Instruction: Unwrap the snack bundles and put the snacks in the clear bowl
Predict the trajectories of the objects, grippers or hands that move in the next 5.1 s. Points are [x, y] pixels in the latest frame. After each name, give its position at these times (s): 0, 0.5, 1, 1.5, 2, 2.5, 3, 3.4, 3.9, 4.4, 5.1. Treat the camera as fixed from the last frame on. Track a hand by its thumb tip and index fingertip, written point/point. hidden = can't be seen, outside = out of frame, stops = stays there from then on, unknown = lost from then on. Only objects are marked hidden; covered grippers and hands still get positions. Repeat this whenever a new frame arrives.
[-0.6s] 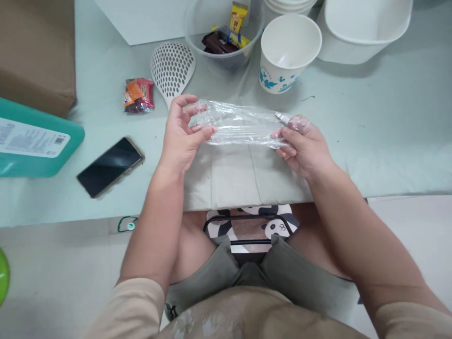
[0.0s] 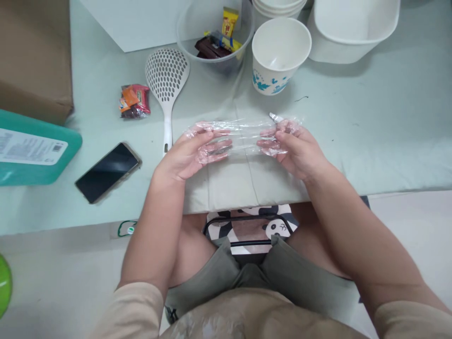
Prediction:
clear plastic wrap: [245, 137] [241, 149] [244, 138] [240, 138] [238, 141] [239, 128] [242, 134] [235, 136] [230, 156] [232, 154] [223, 151]
left hand: [220, 136]/[210, 134] [230, 153]/[220, 151] [221, 140]/[222, 137] [199, 121]/[201, 135] [209, 130]/[208, 139] [211, 126]/[208, 125] [204, 135]/[203, 130] [207, 126]/[200, 123] [216, 136]/[207, 115] [231, 133]/[215, 117] [204, 121]/[188, 109]
right hand: [269, 134]/[278, 136] [256, 152]/[270, 149] [262, 140]/[266, 133] [287, 129]/[287, 137] [262, 147]/[268, 141] [269, 130]/[276, 128] [276, 131]/[279, 128] [273, 137]/[270, 149] [266, 145]/[251, 139] [235, 181]/[232, 174] [242, 183]/[245, 198]

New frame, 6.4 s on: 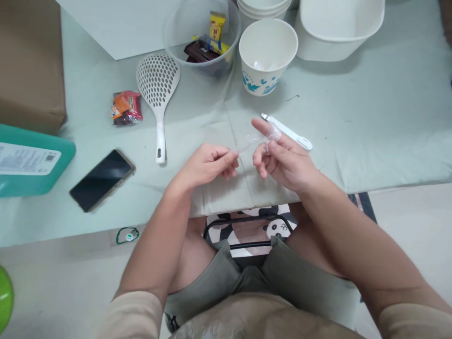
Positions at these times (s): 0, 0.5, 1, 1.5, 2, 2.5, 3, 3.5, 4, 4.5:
clear plastic wrap: [263, 139] [244, 150] [244, 149] [249, 154] [248, 153] [244, 155] [248, 146] [243, 144] [234, 140] [224, 121]
left hand: [248, 154]/[235, 171] [242, 158]/[250, 159] [235, 152]/[250, 146] [246, 159]/[251, 168] [252, 157]/[254, 151] [248, 145]/[247, 147] [255, 155]/[254, 150] [254, 153]/[251, 150] [243, 141]/[243, 143] [231, 114]/[230, 132]
right hand: [263, 139]/[245, 123] [249, 159]/[237, 156] [246, 170]/[243, 179] [250, 161]/[244, 169] [245, 166]/[247, 178] [242, 161]/[241, 140] [251, 146]/[247, 147] [248, 147]/[247, 149] [244, 151]/[235, 145] [262, 138]/[254, 135]

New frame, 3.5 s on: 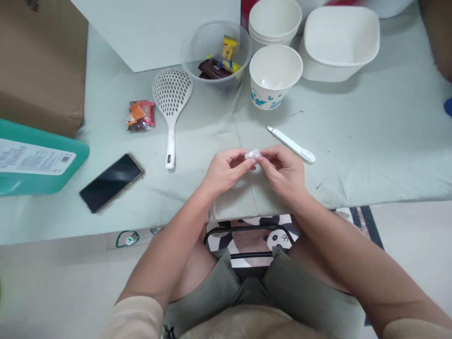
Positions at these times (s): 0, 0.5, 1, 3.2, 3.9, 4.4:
clear plastic wrap: [252, 155] [244, 151] [237, 134] hidden hidden hidden
round white plastic bowl: hidden outside outside [433, 77] [357, 98] [372, 100]
paper cup with teal pattern: hidden outside outside outside [384, 88] [401, 93]
left hand: [263, 164]/[259, 161] [254, 153]/[252, 154] [245, 129]/[241, 144] [431, 84]/[427, 93] [335, 92]/[332, 96] [332, 85]/[333, 90]
right hand: [256, 158]/[255, 160] [252, 161]/[244, 156] [270, 151]/[263, 147] [418, 103]/[425, 107] [379, 108]/[381, 110] [384, 122]/[387, 122]

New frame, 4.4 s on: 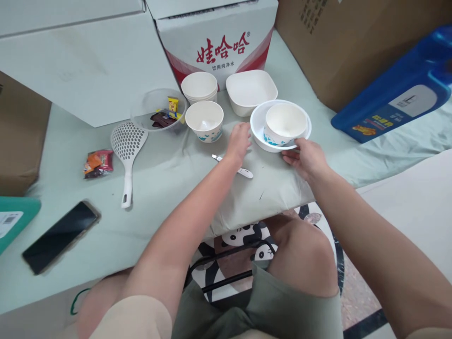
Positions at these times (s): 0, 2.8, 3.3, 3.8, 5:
plastic-wrapped snack bundle: [98, 163] [98, 163] [98, 163] [101, 171] [188, 181]
round white plastic bowl: [280, 128] hidden [259, 86] stops
paper cup with teal pattern: [285, 125] [193, 88] [193, 88] [193, 88] hidden
left hand: [246, 123]/[249, 126] [164, 171]/[176, 174] [102, 175]/[102, 179] [57, 200]/[52, 210] [171, 174]/[191, 173]

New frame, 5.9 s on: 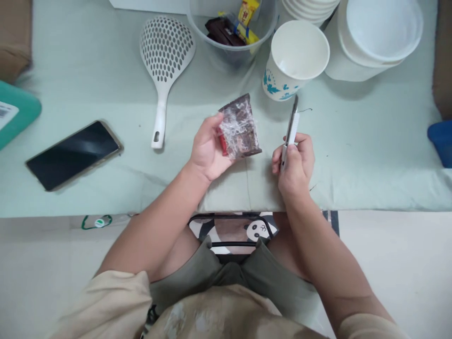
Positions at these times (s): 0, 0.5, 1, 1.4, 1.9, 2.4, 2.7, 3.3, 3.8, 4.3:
plastic-wrapped snack bundle: [239, 129] [240, 130] [242, 130] [239, 127] [231, 123] [219, 111] [215, 109] [183, 95] [246, 140] [253, 146]
white utility knife: [290, 132] [251, 132] [252, 140] [249, 136] [243, 145] [237, 148] [236, 150] [240, 154] [281, 147] [277, 143]
left hand: [224, 103]/[242, 109] [227, 105]/[240, 103] [233, 107]/[243, 105] [230, 104]/[238, 103] [219, 99]/[229, 95] [196, 85]/[214, 86] [190, 87]/[211, 87] [165, 76]/[188, 81] [243, 147]/[245, 118] [257, 152]/[254, 131]
right hand: [290, 141]/[285, 142] [255, 149]/[252, 134] [255, 147]/[250, 132] [250, 148]/[244, 133] [247, 157]/[242, 142] [244, 164]/[236, 149] [244, 166]/[234, 152] [247, 166]/[247, 150] [277, 151]/[281, 142] [267, 152]/[273, 155]

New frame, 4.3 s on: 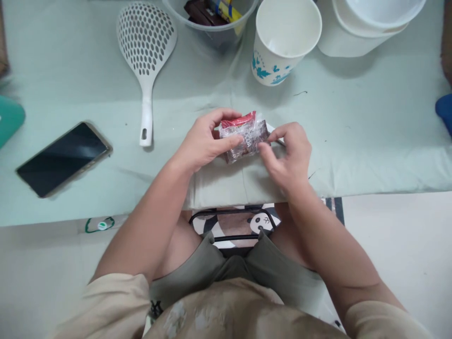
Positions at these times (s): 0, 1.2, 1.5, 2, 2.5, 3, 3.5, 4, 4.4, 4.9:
plastic-wrapped snack bundle: [244, 136] [242, 124] [245, 134] [236, 135] [196, 105] [238, 125] [231, 135] [228, 147] [234, 157] [226, 139]
left hand: [247, 141]/[244, 119] [243, 134]/[233, 110] [245, 118]/[247, 126] [238, 113]/[236, 127] [173, 81]/[183, 93] [236, 130]/[240, 119] [226, 128]/[234, 120] [231, 118]/[231, 128] [237, 120]/[233, 140] [216, 95]/[217, 120]
right hand: [258, 141]/[266, 144] [269, 136]/[271, 133] [255, 138]/[259, 138] [252, 144]/[247, 139] [249, 158]/[242, 160] [242, 151]/[248, 152] [263, 135]/[266, 147] [262, 139]/[268, 139] [272, 127]/[272, 139] [256, 165]/[244, 158]

